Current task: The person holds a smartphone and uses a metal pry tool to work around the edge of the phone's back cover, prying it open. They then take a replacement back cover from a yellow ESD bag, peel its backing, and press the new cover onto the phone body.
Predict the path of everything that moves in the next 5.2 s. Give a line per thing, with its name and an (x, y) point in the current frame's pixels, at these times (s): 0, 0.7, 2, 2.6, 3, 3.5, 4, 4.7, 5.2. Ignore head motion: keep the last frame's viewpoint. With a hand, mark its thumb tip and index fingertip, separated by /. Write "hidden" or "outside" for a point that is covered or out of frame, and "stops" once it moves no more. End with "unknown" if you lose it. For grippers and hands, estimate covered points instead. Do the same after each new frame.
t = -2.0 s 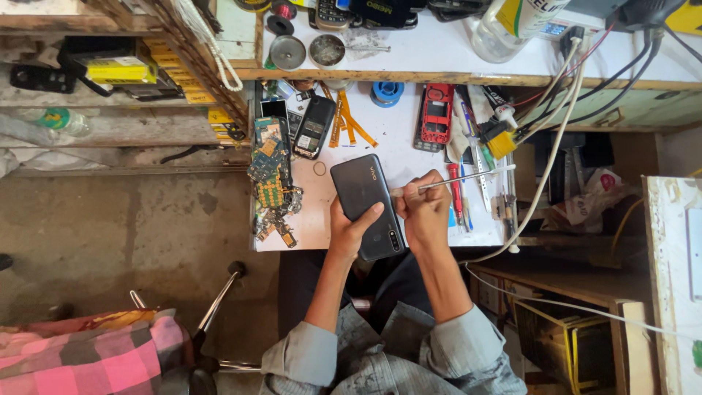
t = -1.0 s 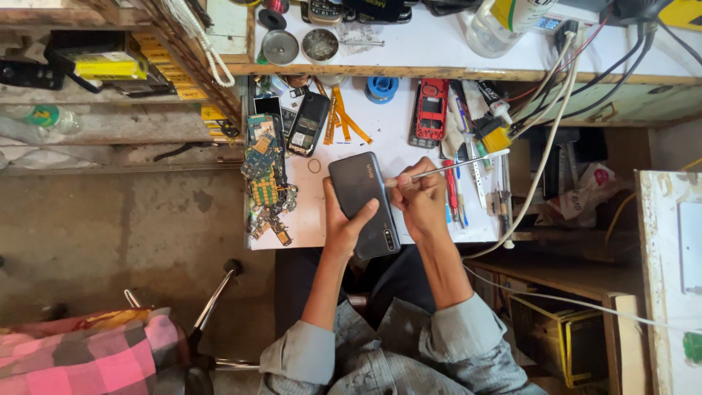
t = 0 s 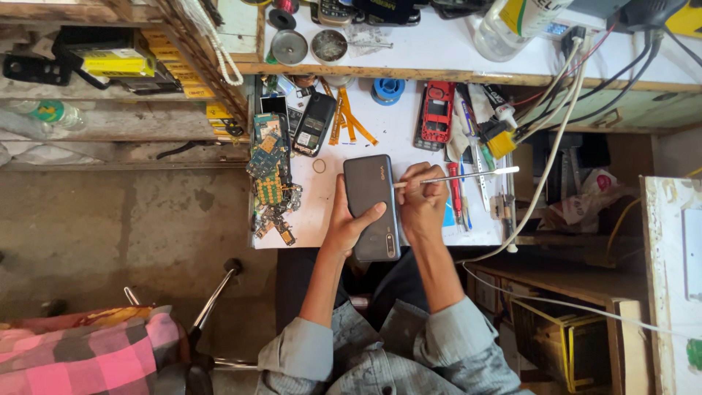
metal pry tool: (456, 178) (462, 181) (447, 186) (439, 179) (441, 174) (445, 182) (440, 174) (454, 187) (447, 192)
left hand: (384, 206)/(366, 178) (402, 200)/(363, 155) (393, 209)/(350, 149) (394, 208)/(347, 151) (392, 204)/(348, 150) (391, 203)/(348, 153) (392, 205)/(349, 151) (389, 210)/(351, 155) (386, 208)/(347, 153)
right hand: (408, 173)/(416, 179) (418, 181)/(413, 185) (400, 183)/(394, 189) (394, 181)/(391, 184) (398, 178)/(391, 185) (402, 175)/(394, 178) (401, 169)/(392, 175) (413, 178)/(401, 181) (406, 186)/(394, 189)

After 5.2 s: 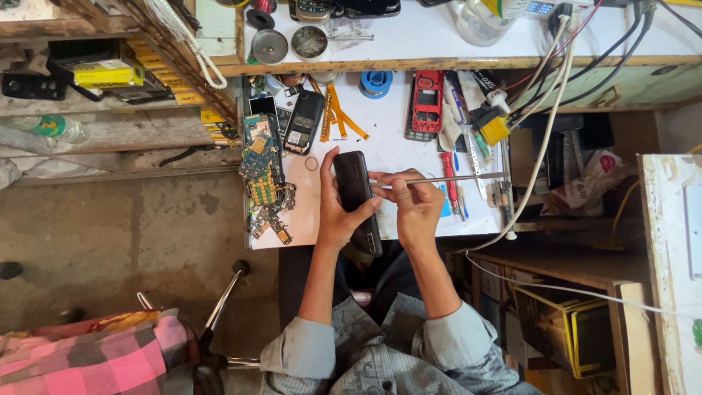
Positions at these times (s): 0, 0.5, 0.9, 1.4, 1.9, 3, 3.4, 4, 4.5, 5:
metal pry tool: (439, 180) (439, 182) (439, 180) (429, 194) (440, 173) (435, 176) (434, 175) (438, 156) (420, 180) (415, 216)
left hand: (378, 201)/(337, 148) (381, 201)/(337, 148) (381, 200)/(338, 148) (385, 198)/(338, 148) (385, 195)/(337, 149) (387, 195)/(342, 149) (393, 198)/(344, 150) (391, 201)/(349, 149) (388, 199)/(349, 150) (379, 200)/(346, 150)
right hand: (396, 177)/(386, 180) (395, 177)/(385, 179) (394, 177)/(385, 179) (388, 180)/(380, 180) (395, 170)/(388, 175) (390, 171)/(385, 174) (388, 172)/(390, 173) (399, 162)/(393, 167) (396, 170)/(388, 172) (385, 186)/(381, 179)

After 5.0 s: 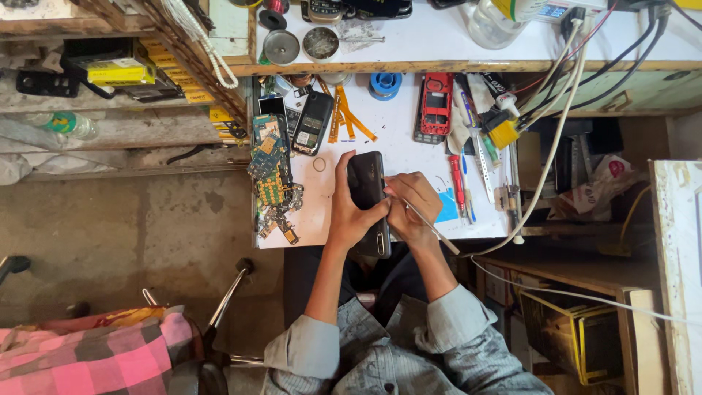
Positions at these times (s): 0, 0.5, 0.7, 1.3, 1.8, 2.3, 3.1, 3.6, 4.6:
dark grey smartphone: (370, 204) (372, 209) (375, 209) (378, 207) (372, 211) (372, 210) (378, 212) (390, 218) (367, 209)
metal pry tool: (423, 218) (445, 164) (453, 160) (452, 161) (444, 154) (450, 168) (453, 176) (449, 167) (408, 163)
left hand: (387, 202)/(354, 151) (396, 210)/(360, 152) (399, 209)/(362, 152) (399, 209)/(363, 152) (393, 212)/(365, 155) (390, 211)/(366, 155) (402, 210)/(374, 157) (413, 219)/(389, 162) (387, 201)/(361, 152)
right hand: (393, 188)/(389, 181) (406, 166)/(400, 170) (407, 165)/(401, 170) (404, 165)/(399, 171) (406, 161)/(400, 167) (404, 161)/(397, 167) (408, 171)/(402, 177) (428, 165)/(423, 171) (404, 185)/(415, 177)

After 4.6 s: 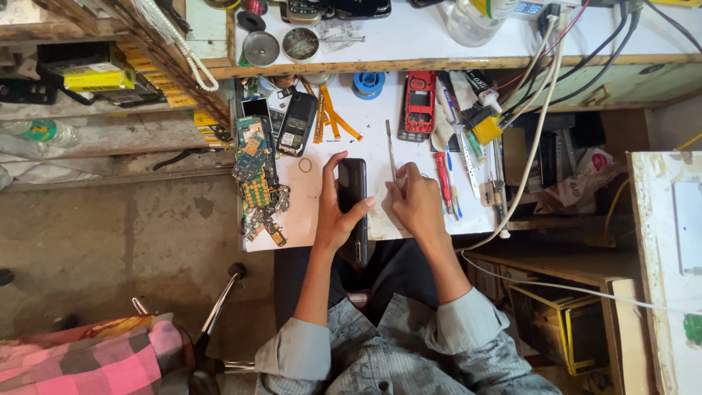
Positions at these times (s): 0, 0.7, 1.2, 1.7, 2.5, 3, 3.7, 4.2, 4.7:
black and yellow ESD sheet: (358, 4) (358, 4) outside (421, 147) (402, 141) (401, 141) (393, 145) (406, 148) (424, 153)
left hand: (372, 201)/(345, 154) (368, 205)/(340, 156) (368, 205)/(340, 156) (371, 207)/(340, 157) (379, 206)/(340, 157) (378, 204)/(340, 156) (380, 204)/(338, 156) (381, 202)/(337, 158) (394, 209)/(352, 158)
right hand: (390, 184)/(401, 177) (395, 103)/(400, 104) (405, 23)/(424, 3) (406, 181)/(408, 158) (383, 187)/(387, 177) (382, 185)/(385, 176) (380, 190)/(383, 185) (381, 190)/(384, 188) (390, 189)/(395, 189)

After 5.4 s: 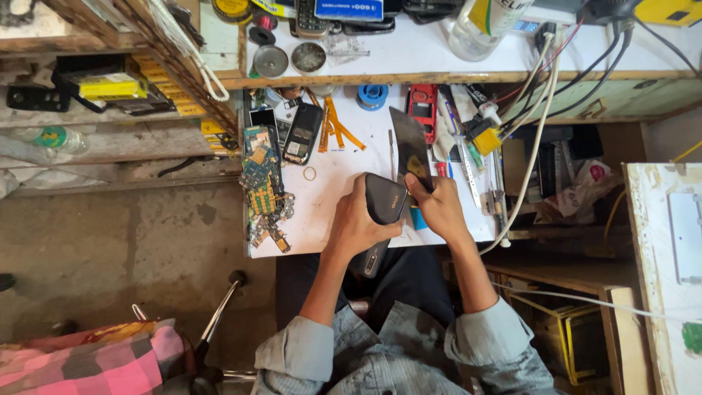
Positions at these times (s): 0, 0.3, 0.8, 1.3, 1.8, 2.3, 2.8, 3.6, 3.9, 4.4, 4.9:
dark grey smartphone: (378, 223) (384, 228) (358, 205) (349, 207) stops
black and yellow ESD sheet: (412, 155) (404, 158) (427, 155) (415, 170) (398, 166) (401, 155) (411, 155) (418, 170) (412, 161) (412, 174) (402, 156)
left hand: (401, 222)/(375, 179) (401, 236)/(385, 177) (385, 227)/(373, 173) (384, 220)/(370, 168) (388, 215)/(369, 169) (392, 219)/(368, 169) stops
right hand: (409, 175)/(413, 188) (409, 178)/(420, 195) (410, 178)/(409, 195) (399, 193)/(404, 203) (398, 182)/(403, 205) (398, 174)/(400, 194) (395, 182)/(402, 185) (396, 186)/(399, 191) (395, 173)/(398, 187) (393, 188)/(399, 202) (387, 168)/(391, 184)

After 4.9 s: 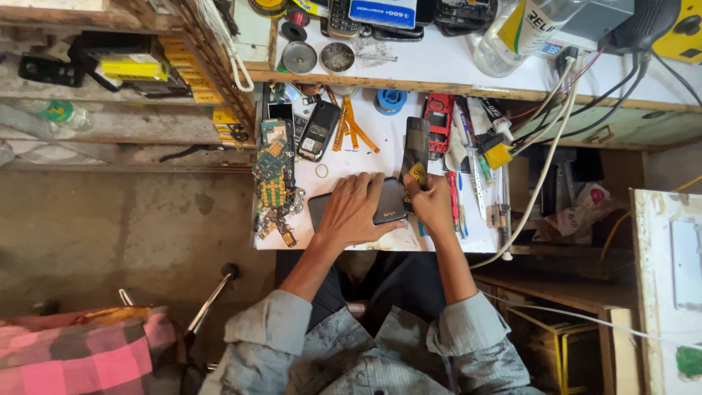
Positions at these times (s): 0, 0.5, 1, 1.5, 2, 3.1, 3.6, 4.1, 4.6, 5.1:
black and yellow ESD sheet: (416, 162) (414, 162) (421, 174) (410, 161) (408, 166) (401, 169) (394, 161) (387, 161) (389, 157) (400, 175)
right hand: (400, 173)/(402, 189) (401, 170)/(405, 187) (403, 185)/(408, 201) (399, 171)/(405, 187) (396, 177)/(400, 192) (394, 182)/(400, 197) (388, 172)/(395, 190) (387, 167)/(398, 186) (389, 165)/(398, 182) (395, 175)/(399, 195)

